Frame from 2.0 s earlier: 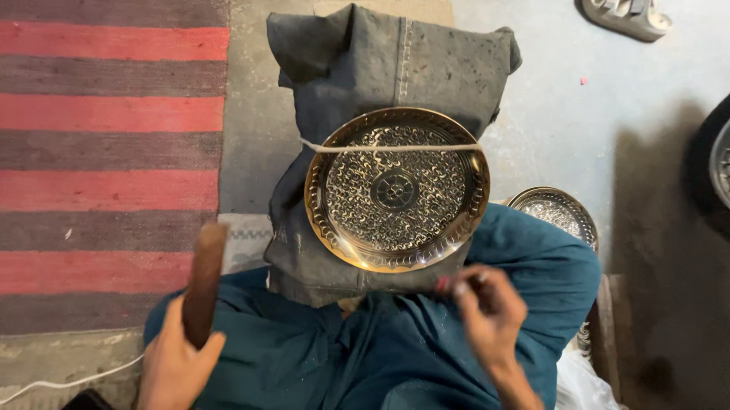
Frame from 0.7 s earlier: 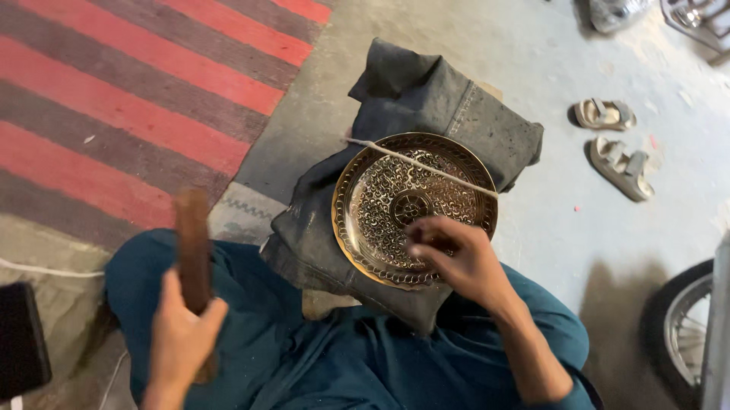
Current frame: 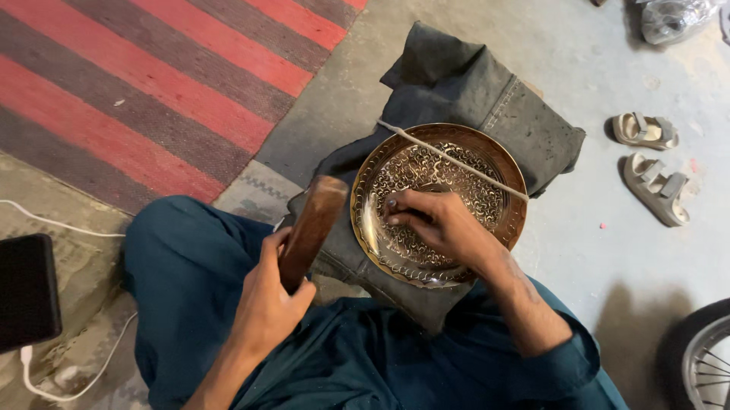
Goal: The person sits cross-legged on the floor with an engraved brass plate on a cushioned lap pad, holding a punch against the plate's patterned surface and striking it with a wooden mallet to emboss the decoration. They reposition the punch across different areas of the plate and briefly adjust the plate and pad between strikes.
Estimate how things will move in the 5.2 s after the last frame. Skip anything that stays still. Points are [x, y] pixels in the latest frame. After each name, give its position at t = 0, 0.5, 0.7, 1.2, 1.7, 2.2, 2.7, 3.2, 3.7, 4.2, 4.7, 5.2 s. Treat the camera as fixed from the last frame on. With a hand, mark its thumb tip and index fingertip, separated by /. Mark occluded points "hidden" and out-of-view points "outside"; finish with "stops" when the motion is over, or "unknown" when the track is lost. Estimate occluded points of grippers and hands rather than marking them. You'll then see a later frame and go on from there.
dark wooden mallet: [299, 253] [313, 229] [312, 227] [306, 217] [293, 217] [316, 212] [327, 204] [325, 205] [325, 205] [325, 195] [322, 209] [323, 196]
small metal punch with red band: [390, 208] [388, 210] [388, 209] [386, 206] [400, 195] stops
left hand: [308, 277]/[291, 229] [300, 249]/[316, 197] [301, 244]/[315, 194] [305, 240]/[290, 184] [300, 241]/[284, 187] [304, 241]/[305, 182] [317, 235]/[321, 172] [315, 231]/[318, 171] [306, 225]/[324, 173] [316, 227]/[316, 170] [304, 222]/[322, 176] [315, 222]/[312, 164]
right hand: [396, 221]/[387, 203] [393, 222]/[390, 209] [394, 222]/[385, 205] [395, 219]/[386, 200] [402, 210]/[402, 193] [401, 213]/[399, 193] [401, 215]/[399, 198] [405, 212]/[400, 192] [403, 214]/[399, 199] [404, 211]/[399, 192] stops

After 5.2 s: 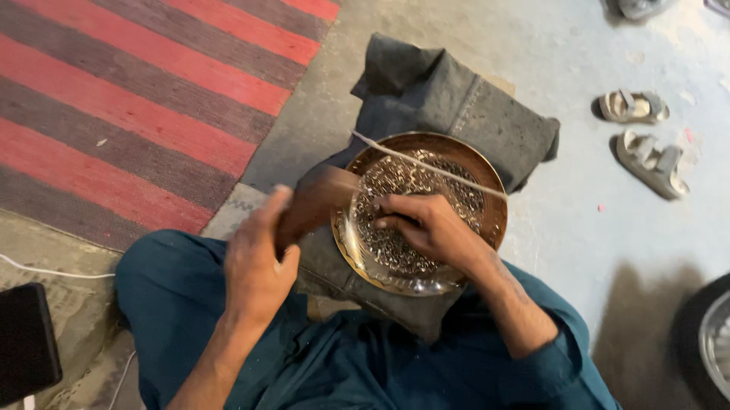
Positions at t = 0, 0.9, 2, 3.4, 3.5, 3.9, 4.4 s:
dark wooden mallet: [299, 219] [257, 255] [301, 223] [292, 223] [270, 222] [301, 227] [298, 193]
small metal punch with red band: [378, 208] [388, 206] hidden [389, 207] [403, 198] stops
left hand: [295, 245]/[282, 189] [278, 284]/[256, 243] [285, 240]/[303, 191] [280, 249]/[289, 190] [281, 255]/[260, 194] [308, 274]/[295, 224] [277, 206]/[318, 156]
right hand: [386, 224]/[375, 204] [389, 220]/[386, 201] [388, 221]/[385, 209] [391, 220]/[389, 201] [407, 204]/[402, 195] [401, 211]/[401, 198] [399, 211]/[402, 194]

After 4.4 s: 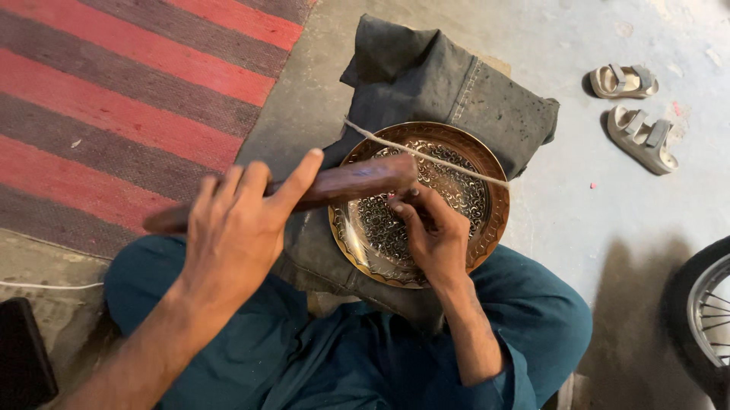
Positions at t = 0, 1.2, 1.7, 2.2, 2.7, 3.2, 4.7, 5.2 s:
dark wooden mallet: [294, 194] [295, 187] [323, 181] [318, 207] [312, 222] [323, 210] [305, 223] [271, 327]
small metal punch with red band: [403, 196] [400, 197] [402, 196] [405, 200] [404, 203] [402, 205] [404, 205] [550, 275]
left hand: [272, 207]/[314, 153] [284, 188]/[324, 146] [303, 210]/[320, 142] [314, 255]/[298, 193] [295, 230]/[331, 179] [303, 240]/[311, 174] [287, 233]/[311, 184] [275, 359]/[261, 298]
right hand: [399, 204]/[402, 187] [399, 204]/[402, 191] [398, 207]/[400, 190] [403, 212]/[402, 199] [401, 214]/[403, 201] [402, 214]/[402, 197] [404, 216]/[400, 199] [559, 271]/[557, 264]

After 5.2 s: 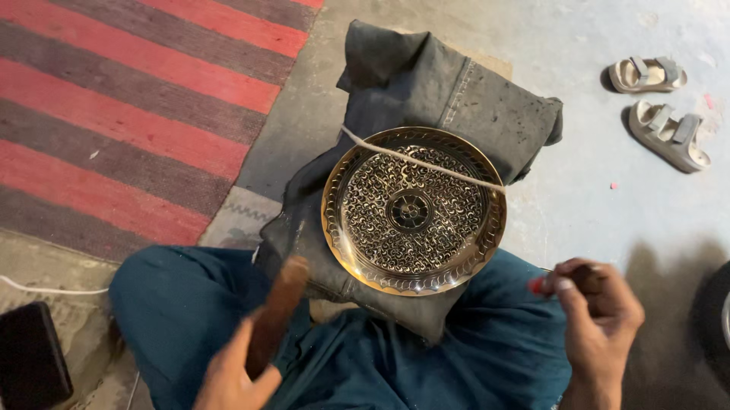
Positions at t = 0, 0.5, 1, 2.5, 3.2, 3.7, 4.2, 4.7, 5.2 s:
dark wooden mallet: [268, 333] [304, 330] [316, 313] stops
whitish rope strap: [422, 164] [422, 164] [422, 164] [434, 173] [416, 196] [422, 197] [419, 200] [417, 211] [410, 209]
left hand: [273, 364]/[260, 304] [303, 321]/[298, 289] [328, 229]/[317, 196] [357, 127]/[363, 123] [339, 133]/[342, 152] [345, 156]/[344, 151] [347, 157]/[345, 154] [340, 164]/[340, 164] [328, 156]/[340, 163]
right hand: [563, 279]/[560, 272] [411, 332]/[411, 319] [506, 280]/[502, 304] [528, 182]/[503, 202] [514, 198]/[493, 213] [489, 1]/[491, 15] [456, 38]/[461, 38] [459, 38]/[462, 43] [478, 18]/[473, 26]

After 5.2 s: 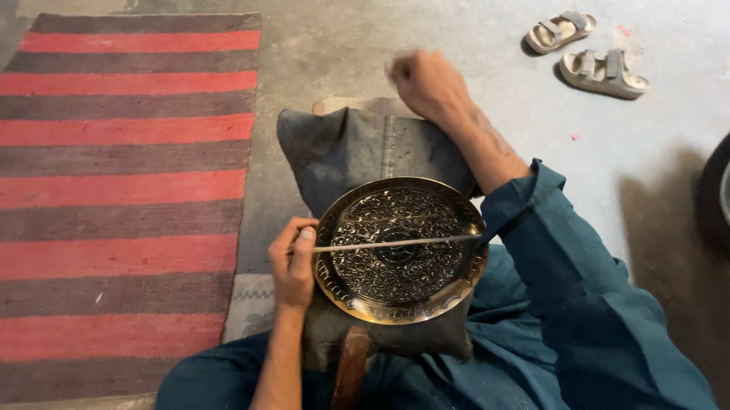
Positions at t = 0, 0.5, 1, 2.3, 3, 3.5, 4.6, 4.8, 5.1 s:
dark wooden mallet: [350, 371] [350, 371] [350, 371] outside [267, 360] [282, 292] [273, 293] [280, 289] [261, 293]
small metal punch with red band: hidden hidden hidden [374, 276] [361, 277] [363, 276] [356, 280] [359, 278] [361, 273]
whitish rope strap: [398, 243] [399, 229] stops
left hand: [308, 228]/[321, 228] [324, 192]/[329, 204] [398, 246]/[406, 224] outside/[294, 395] [276, 385]/[249, 332] [268, 332]/[269, 260] [261, 310]/[270, 257] [265, 304]/[272, 254] [251, 308]/[273, 255]
right hand: [388, 65]/[388, 71] [483, 202]/[474, 205] [489, 84]/[508, 100] [375, 291]/[370, 271] [361, 286]/[356, 270] [362, 285]/[358, 269] [360, 286]/[356, 272] [361, 287]/[355, 272] [363, 284]/[356, 265]

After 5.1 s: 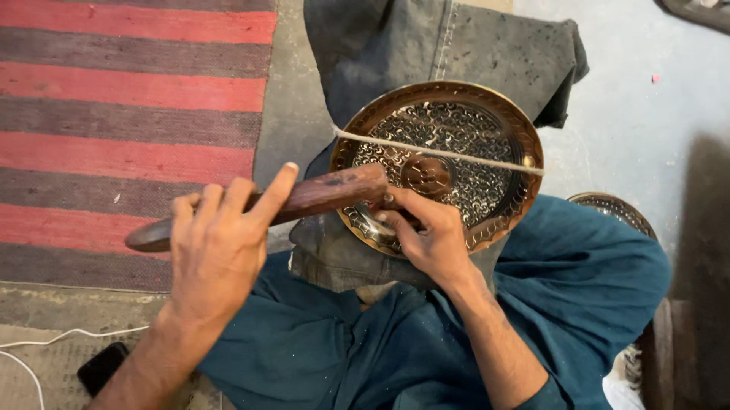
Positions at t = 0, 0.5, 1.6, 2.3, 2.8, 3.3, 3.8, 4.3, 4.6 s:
dark wooden mallet: [271, 207] [293, 204] [292, 219] [280, 228] [284, 217] [274, 223] [284, 235] [302, 238] [304, 239]
small metal punch with red band: [384, 202] [382, 205] [381, 207] [378, 215] [377, 210] [380, 207] [381, 209] [382, 211] hidden
left hand: [260, 222]/[287, 165] [268, 226]/[288, 167] [291, 255]/[277, 189] [275, 241]/[287, 186] [273, 241]/[280, 185] [311, 247]/[289, 207] [275, 257]/[282, 200] [302, 270]/[282, 221] [294, 264]/[295, 206]
right hand: [385, 213]/[380, 192] [384, 216]/[382, 203] [384, 217]/[379, 199] [385, 221]/[381, 202] [384, 224]/[375, 199] [385, 220]/[379, 199] [384, 222]/[379, 201] [388, 225]/[381, 204] [386, 226]/[382, 208]

